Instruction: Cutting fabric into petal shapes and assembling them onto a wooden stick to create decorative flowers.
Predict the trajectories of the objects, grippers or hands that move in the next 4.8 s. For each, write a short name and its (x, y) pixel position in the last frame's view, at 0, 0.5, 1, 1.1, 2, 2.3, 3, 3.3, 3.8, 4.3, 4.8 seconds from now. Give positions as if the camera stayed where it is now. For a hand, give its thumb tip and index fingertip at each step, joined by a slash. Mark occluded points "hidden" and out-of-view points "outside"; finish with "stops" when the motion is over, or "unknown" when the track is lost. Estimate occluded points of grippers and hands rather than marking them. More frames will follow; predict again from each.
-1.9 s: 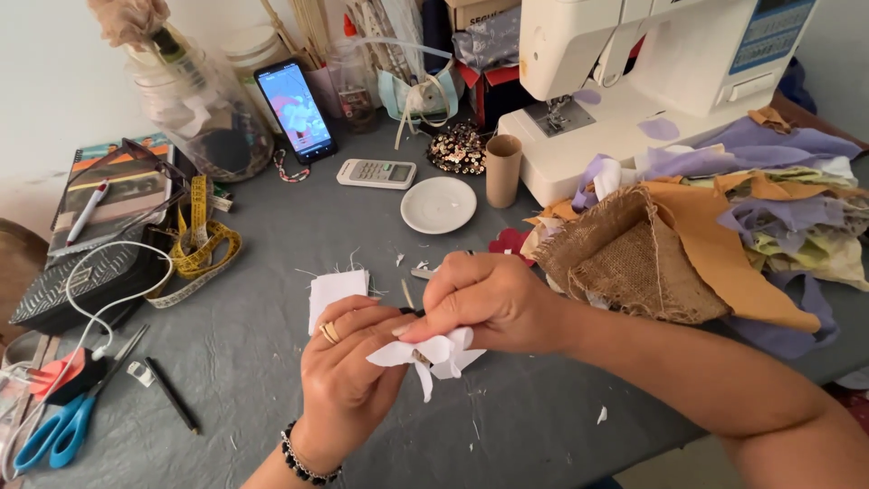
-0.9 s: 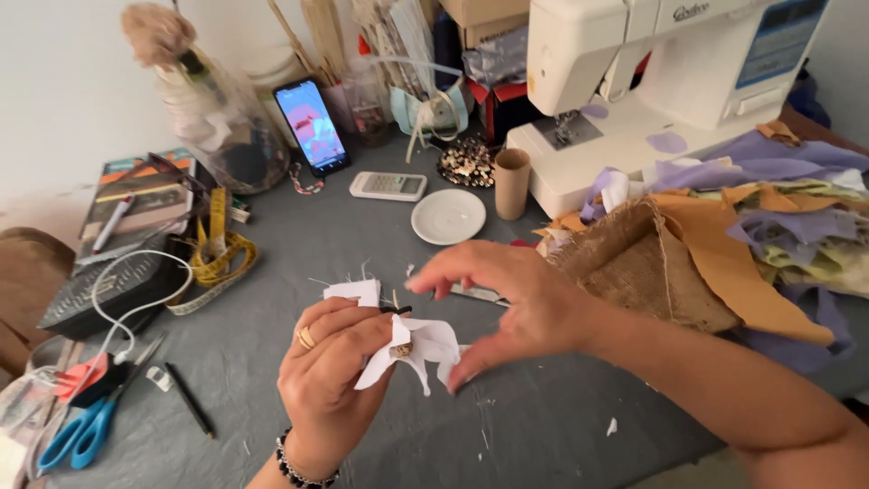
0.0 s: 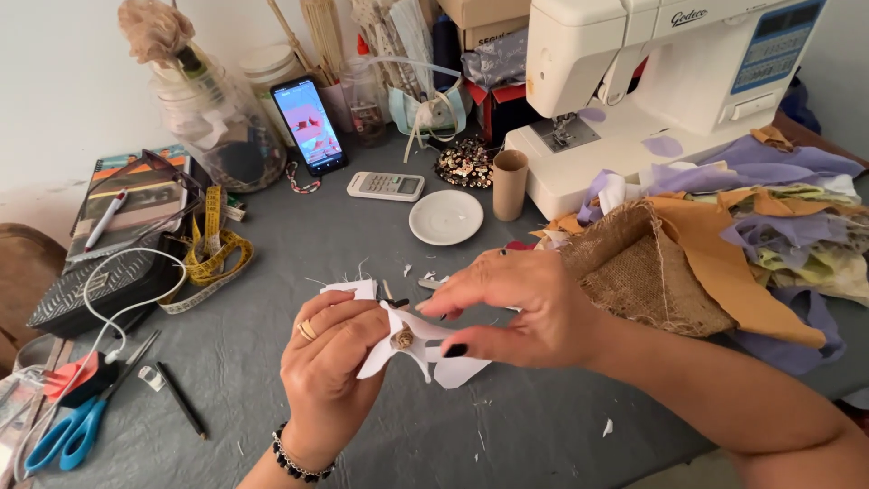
white fabric flower on wooden stick: (403, 340) (417, 330) (413, 317) (393, 348) (226, 340) (253, 345) (425, 380) (427, 355) (432, 373) (467, 321) (425, 348)
white four-petal fabric cutout: (459, 369) (459, 369) (459, 369) (459, 369) (459, 369) (459, 369) (459, 369) (459, 369) (484, 375) (482, 387) (482, 387)
left hand: (393, 322)/(393, 327) (401, 324)/(403, 322) (380, 325)/(388, 324) (337, 366)/(357, 347) (238, 440)/(245, 409) (322, 319)/(331, 302) outside (421, 461)/(425, 432) outside/(455, 460) (387, 407)/(393, 387) (350, 333)/(349, 316)
right hand: (440, 349)/(429, 307) (447, 311)/(438, 308) (456, 283)/(448, 288) (455, 267)/(450, 274) (577, 386)/(573, 382) (838, 349)/(800, 323) (857, 391)/(810, 350) (614, 399)/(564, 381) (503, 358)/(476, 330) (707, 428)/(676, 388) (491, 448)/(521, 481)

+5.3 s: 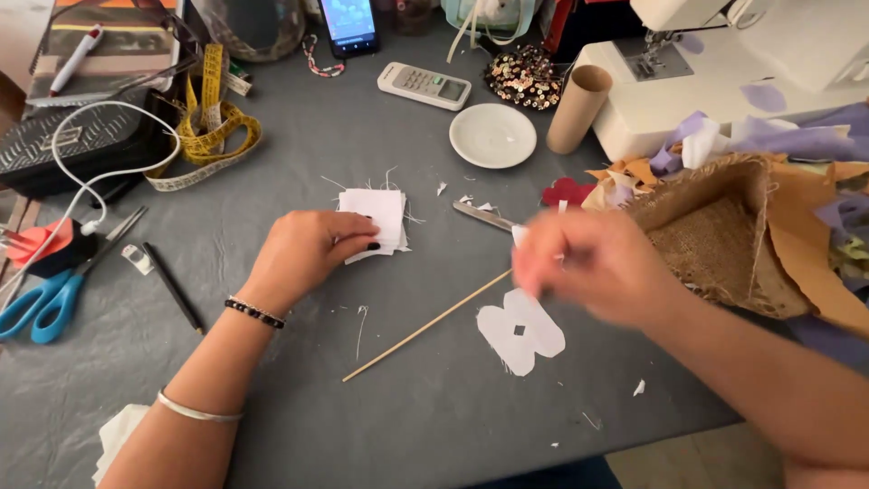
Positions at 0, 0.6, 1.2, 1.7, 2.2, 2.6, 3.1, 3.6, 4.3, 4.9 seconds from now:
white fabric square: hidden hidden (370, 215) (354, 194) (362, 186) (378, 137) (438, 220) (443, 273) (367, 246) (491, 408)
white fabric square: hidden hidden hidden hidden (396, 253) (397, 275) stops
white fabric square: hidden hidden hidden hidden hidden hidden hidden (456, 294) (435, 276) (435, 276)
left hand: (366, 240)/(372, 233) (372, 240)/(373, 238) (361, 236)/(365, 230) (329, 203)/(334, 199) (370, 230)/(339, 173) (350, 217)/(336, 167) (426, 271)/(416, 201) (443, 276)/(434, 260) (339, 239)/(345, 223) (475, 413)/(468, 376)
right hand: (525, 283)/(533, 298) (481, 252)/(476, 244) (397, 230)/(404, 233) (384, 191)/(387, 188) (381, 202)/(384, 199) (397, 153)/(392, 145) (469, 221)/(481, 212) (447, 283)/(436, 257) (448, 221)/(432, 187) (548, 419)/(540, 405)

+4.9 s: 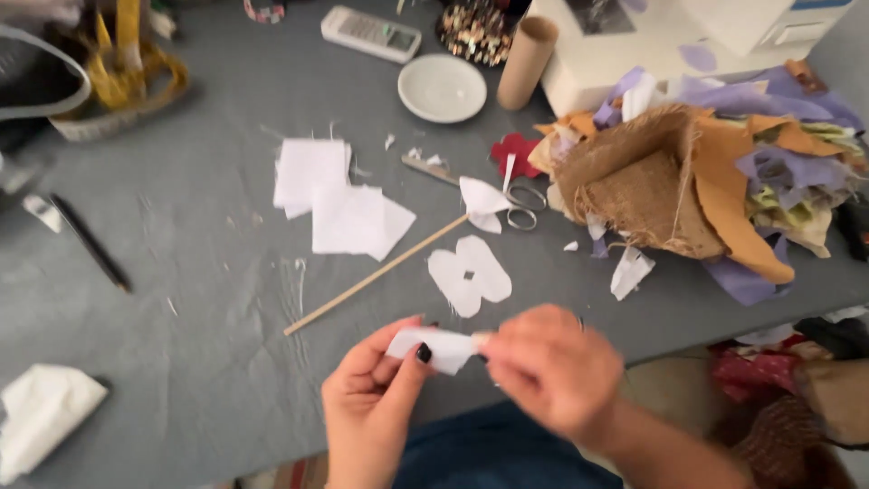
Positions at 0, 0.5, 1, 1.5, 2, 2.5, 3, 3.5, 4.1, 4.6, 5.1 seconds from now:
silver metal scissors: (451, 178) (451, 178) (451, 178) (451, 178) (451, 178) (451, 178) (451, 178) (451, 178) (451, 178) (482, 173) (524, 393)
white fabric square: (434, 348) (468, 345) (462, 354) (477, 375) (474, 356) (483, 378) (482, 375) (490, 386) (457, 375) (398, 345) (436, 366)
left hand: (420, 355)/(413, 321) (448, 372)/(454, 323) (470, 390)/(451, 320) (462, 374)/(462, 322) (469, 380)/(462, 338) (456, 379)/(483, 382) (450, 376)/(465, 344) (473, 383)/(479, 375) (458, 378)/(468, 370) (402, 350)/(415, 340) (435, 371)/(440, 370)
right hand: (488, 353)/(481, 341) (485, 359)/(470, 356) (480, 367)/(462, 361) (495, 380)/(485, 349) (498, 356)/(488, 337) (518, 359)/(497, 360) (495, 373)/(502, 355) (502, 378)/(501, 367) (542, 276)/(525, 262) (519, 201)/(515, 192) outside/(510, 398)

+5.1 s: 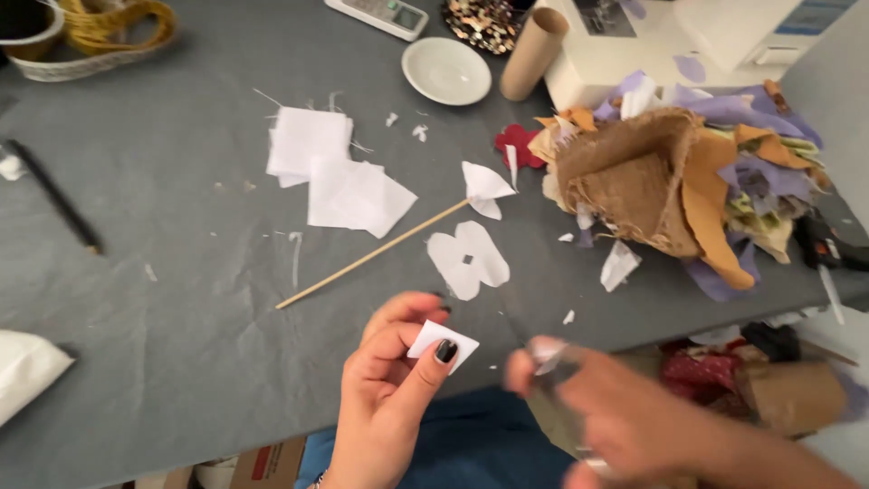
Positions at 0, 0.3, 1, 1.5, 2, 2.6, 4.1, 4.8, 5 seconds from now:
silver metal scissors: (540, 369) (503, 333) (492, 329) (524, 312) (543, 320) (586, 309) (479, 305) (483, 306) (487, 305)
white fabric square: (443, 345) (460, 333) (453, 336) (446, 342) (487, 368) (485, 347) (441, 281) stops
left hand: (442, 350)/(446, 349) (467, 336)/(468, 348) (462, 337)/(467, 334) (454, 353)/(457, 353) (481, 368)/(486, 364) (498, 357)/(499, 350) (453, 281)/(452, 277) (451, 290)/(456, 288) (453, 291)/(460, 295)
right hand: (583, 479)/(514, 380) (546, 468)/(506, 398) (530, 452)/(508, 401) (557, 434)/(511, 387) (496, 370)/(502, 358) (508, 353)/(514, 352) (461, 412)/(433, 289) (482, 413)/(492, 354) (490, 411)/(500, 353)

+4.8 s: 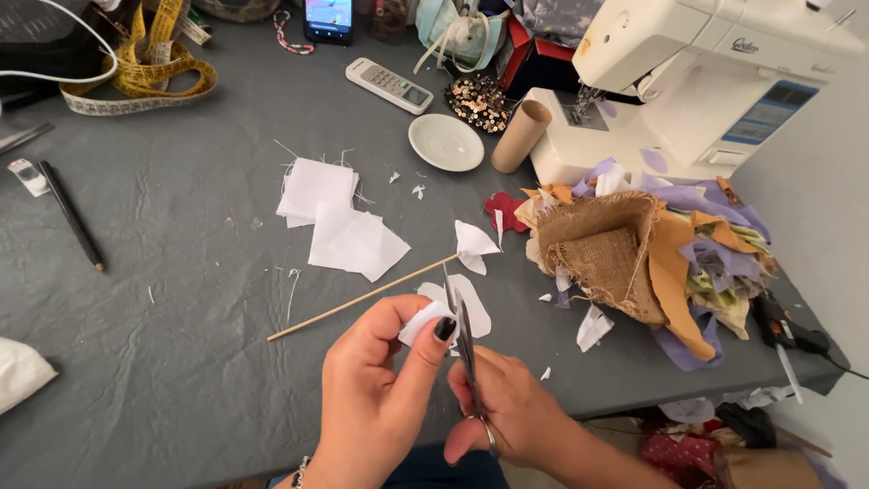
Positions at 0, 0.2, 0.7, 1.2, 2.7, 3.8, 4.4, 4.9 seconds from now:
silver metal scissors: (466, 346) (471, 346) (477, 359) (501, 319) (453, 355) (458, 341) (477, 337) (437, 336)
white fabric square: (425, 322) (428, 322) (415, 315) (429, 368) (416, 308) (412, 312) (401, 298) (381, 304)
left hand: (439, 325)/(443, 325) (441, 325)/(447, 332) (428, 320)/(438, 326) (435, 373)/(432, 379) (427, 317)/(433, 324) (421, 317)/(423, 328) (413, 311)/(421, 318) (389, 313)/(388, 327)
right hand: (458, 453)/(471, 400) (466, 452)/(479, 400) (482, 468)/(498, 417) (454, 377)/(454, 357) (458, 462)/(442, 397) (454, 441)/(465, 397) (475, 441)/(488, 397) (437, 440)/(440, 378)

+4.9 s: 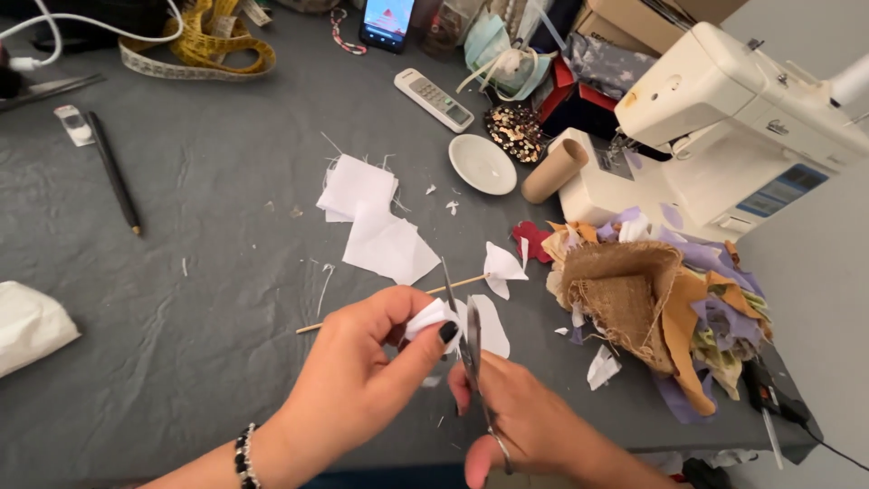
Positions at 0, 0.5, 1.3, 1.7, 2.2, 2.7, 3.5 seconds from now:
silver metal scissors: (471, 360) (465, 358) (463, 360) (471, 357) (373, 248) (322, 242) (322, 242)
white fabric square: (432, 321) (428, 322) (420, 324) (419, 327) (355, 375) (366, 355) (400, 353)
left hand: (439, 332)/(435, 345) (434, 335)/(434, 355) (424, 337)/(434, 347) (427, 339)/(430, 352) (372, 421)/(366, 357) (365, 364)/(376, 312) (377, 336)/(380, 326)
right hand: (479, 469)/(466, 402) (471, 468)/(460, 405) (469, 468)/(459, 401) (459, 451)/(475, 407) (401, 286)/(389, 248) (386, 364)/(378, 340) (433, 356)/(424, 341)

